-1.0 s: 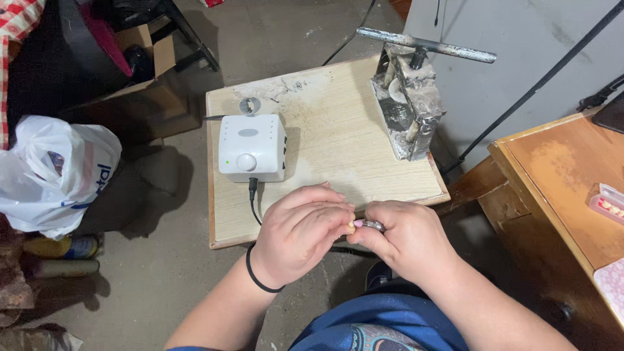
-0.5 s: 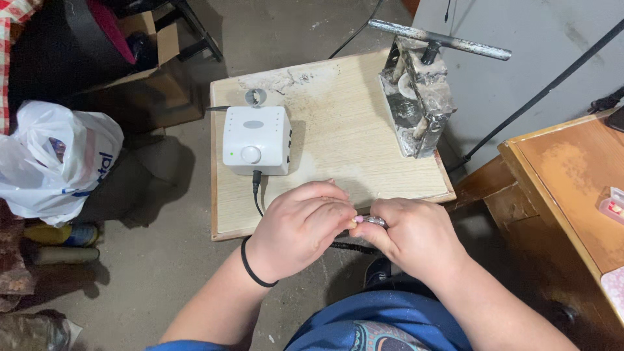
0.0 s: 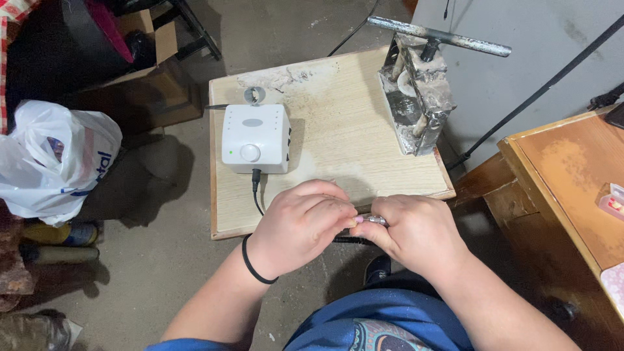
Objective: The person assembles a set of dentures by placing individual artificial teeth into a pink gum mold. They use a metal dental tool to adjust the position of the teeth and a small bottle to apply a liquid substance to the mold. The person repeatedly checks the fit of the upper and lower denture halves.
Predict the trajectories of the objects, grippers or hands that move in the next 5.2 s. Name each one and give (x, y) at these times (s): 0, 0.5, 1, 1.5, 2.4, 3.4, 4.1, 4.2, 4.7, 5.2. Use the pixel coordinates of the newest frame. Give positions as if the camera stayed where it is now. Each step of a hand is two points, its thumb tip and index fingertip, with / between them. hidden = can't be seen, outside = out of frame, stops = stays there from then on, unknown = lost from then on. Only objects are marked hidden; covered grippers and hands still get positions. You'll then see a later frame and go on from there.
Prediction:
rotary dental handpiece with pink bur: (375, 219) (381, 218) (404, 213) (396, 214) (343, 168) hidden hidden hidden hidden hidden
left hand: (354, 216)/(350, 213) (360, 218)/(363, 213) (360, 208)/(357, 204) (367, 218)/(364, 213) (290, 164)/(294, 167) outside outside outside outside outside
right hand: (356, 225)/(380, 224) (359, 224)/(377, 224) (364, 221)/(367, 214) (369, 221)/(369, 222) (336, 160)/(335, 152) outside outside outside outside outside

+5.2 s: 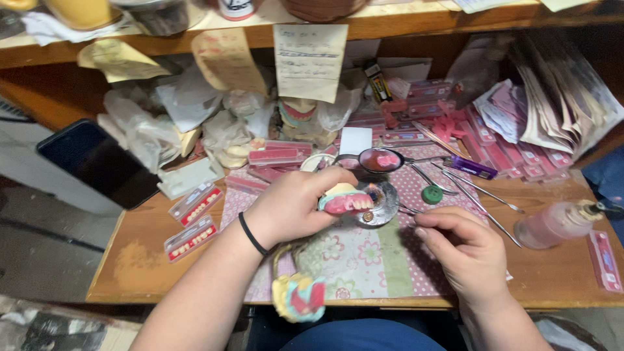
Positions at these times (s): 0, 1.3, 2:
brass articulator with pink denture molds: (307, 249) (291, 250) (290, 251)
left hand: (334, 212)/(353, 183) (352, 235)/(359, 216) (349, 238)/(359, 220)
right hand: (420, 230)/(420, 222) (361, 236)/(361, 221) (357, 240)/(356, 226)

